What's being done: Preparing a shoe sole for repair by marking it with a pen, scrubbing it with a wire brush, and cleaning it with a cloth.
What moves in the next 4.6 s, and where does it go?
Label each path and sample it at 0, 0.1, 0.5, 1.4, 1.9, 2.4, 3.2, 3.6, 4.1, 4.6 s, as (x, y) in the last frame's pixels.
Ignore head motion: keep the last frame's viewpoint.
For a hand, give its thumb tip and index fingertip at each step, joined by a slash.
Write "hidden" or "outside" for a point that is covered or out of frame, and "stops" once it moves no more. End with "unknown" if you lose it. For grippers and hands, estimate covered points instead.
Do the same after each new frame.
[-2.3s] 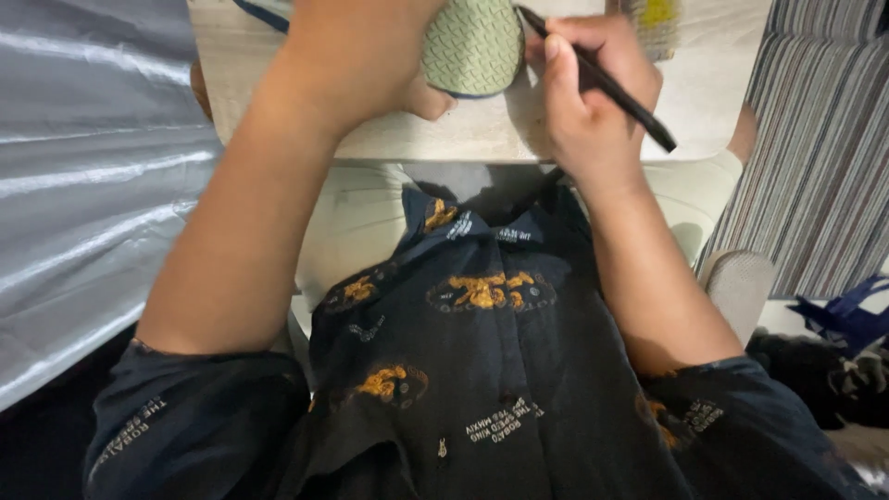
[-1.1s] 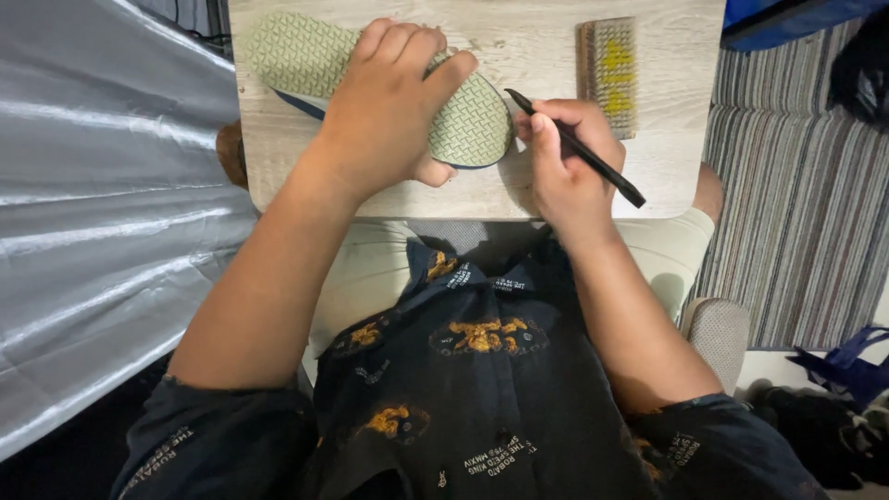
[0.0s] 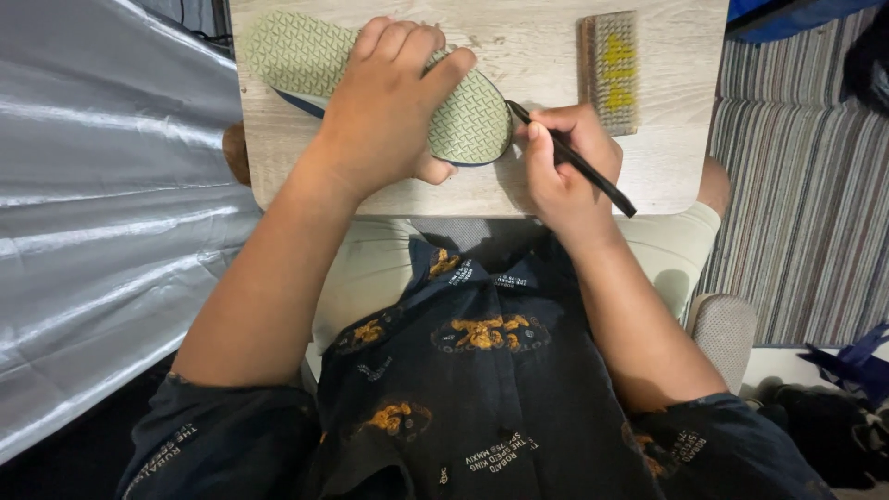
shoe with green textured sole: (381, 85) (380, 85) (381, 84) (384, 84) (380, 86) (423, 106) (413, 111) stops
black pen: (572, 157) (570, 155) (570, 158) (580, 158) (582, 144) (582, 159) (537, 164) (500, 142) stops
left hand: (436, 186)/(464, 61) (436, 185)/(465, 61) (438, 185)/(465, 60) (446, 190)/(464, 30) (354, 127)/(326, 32) (424, 159)/(346, 92) (389, 169)/(305, 97) (390, 162)/(320, 111) stops
right hand: (535, 127)/(536, 123) (534, 122)/(534, 117) (533, 127)/(534, 122) (545, 124)/(543, 124) (541, 111)/(542, 110) (543, 122)/(542, 121) (492, 131)/(492, 126) (447, 118)/(446, 114) stops

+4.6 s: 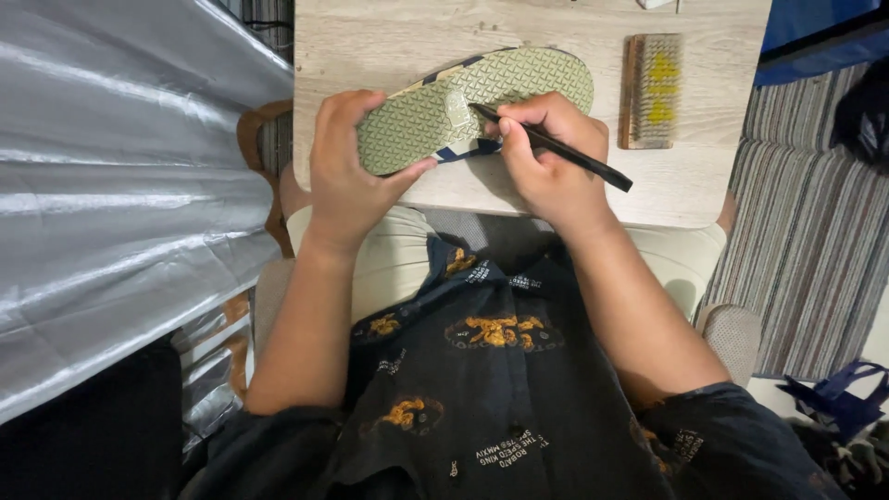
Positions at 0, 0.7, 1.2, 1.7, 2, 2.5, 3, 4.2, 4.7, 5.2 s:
black pen: (553, 144) (548, 150) (553, 145) (551, 145) (552, 147) (550, 147) (560, 144) (512, 152) (501, 167) (518, 169)
right hand: (505, 118)/(504, 116) (504, 122)/(501, 119) (507, 120)/(503, 120) (508, 116)/(506, 114) (504, 119)/(503, 121) (506, 118)/(503, 117) (512, 117)/(510, 118) (476, 121)/(472, 121) (474, 133)/(472, 130) (482, 138)/(478, 139)

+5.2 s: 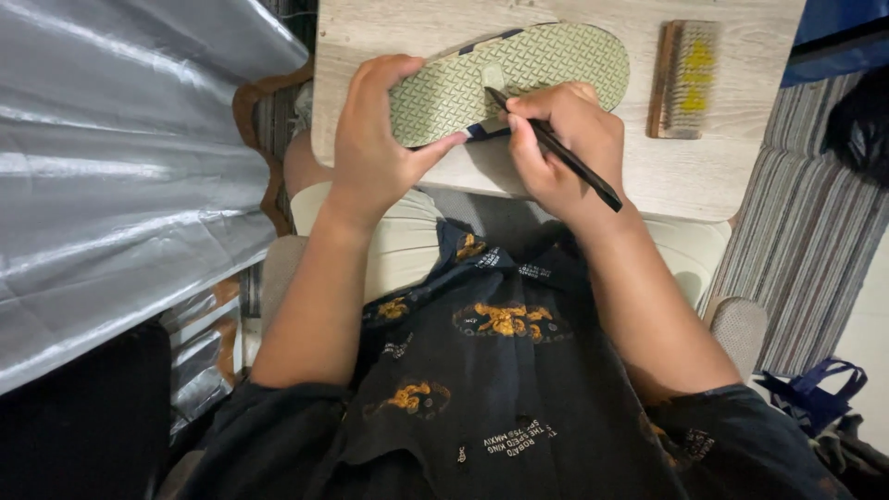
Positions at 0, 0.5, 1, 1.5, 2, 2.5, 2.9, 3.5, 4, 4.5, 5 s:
black pen: (554, 147) (558, 140) (553, 144) (562, 158) (563, 158) (566, 158) (577, 149) (571, 144) (549, 131) (555, 130) (587, 127)
right hand: (520, 113)/(514, 114) (516, 113)/(513, 111) (518, 112)/(513, 113) (520, 121)/(520, 125) (525, 124)/(524, 128) (531, 120)/(530, 124) (542, 114)/(538, 114) (539, 105)/(533, 109) (520, 92)/(516, 94) (527, 91)/(522, 91) (546, 84)/(546, 88)

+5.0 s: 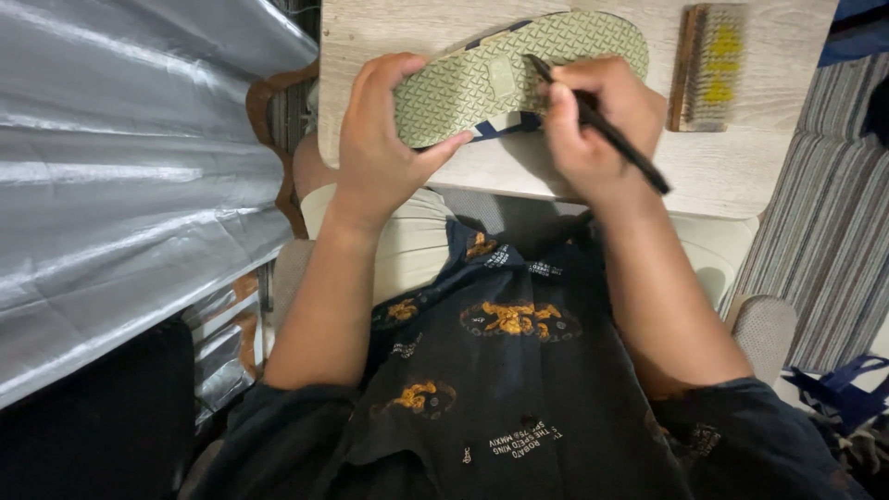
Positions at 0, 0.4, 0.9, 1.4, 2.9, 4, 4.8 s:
right hand: (556, 80)/(556, 84) (546, 84)/(546, 82) (542, 85)/(542, 84) (544, 91)/(541, 89) (541, 91)/(540, 92) (542, 100)/(546, 108) (546, 104)/(546, 113)

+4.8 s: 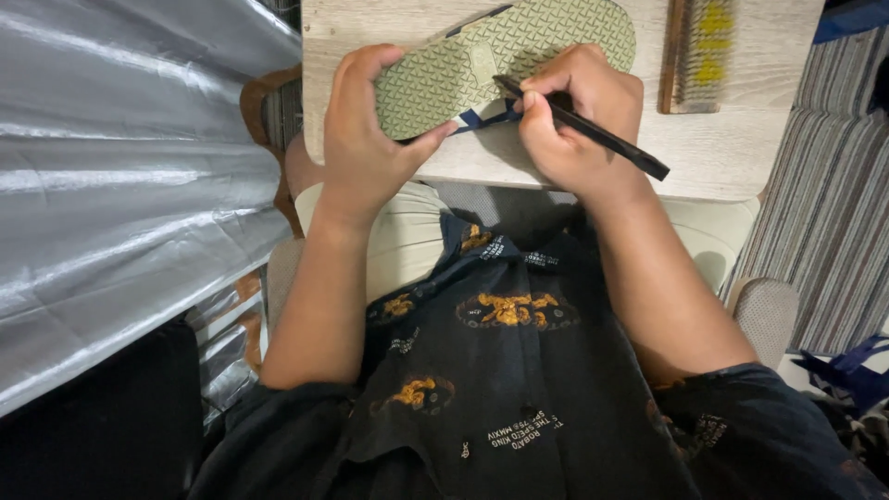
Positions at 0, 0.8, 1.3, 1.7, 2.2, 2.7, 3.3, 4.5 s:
black pen: (582, 126) (580, 125) (572, 115) stops
right hand: (528, 92)/(528, 101) (533, 89)/(534, 96) (521, 82)/(519, 86) (521, 82)/(519, 85) (517, 82)/(517, 87) (513, 77)/(509, 83) (516, 82)/(512, 84) (520, 80)/(517, 80)

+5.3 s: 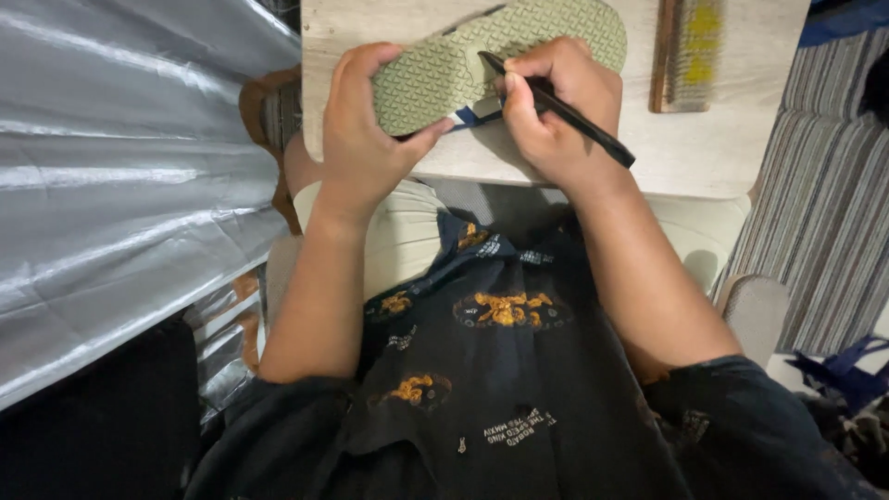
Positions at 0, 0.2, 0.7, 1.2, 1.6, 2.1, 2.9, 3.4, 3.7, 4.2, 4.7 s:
black pen: (558, 108) (555, 105) (551, 102) (550, 108) (553, 106) (557, 103) (572, 117) (569, 115) (565, 114) (574, 116) (577, 114)
right hand: (513, 79)/(509, 81) (511, 77)/(510, 76) (509, 73)/(509, 77) (507, 76)/(507, 78) (507, 77)/(507, 82) (509, 80)/(508, 83) (516, 92)/(518, 95) (516, 87)/(515, 88) (512, 87)/(512, 89) (526, 91)/(525, 94) (526, 91)/(526, 91)

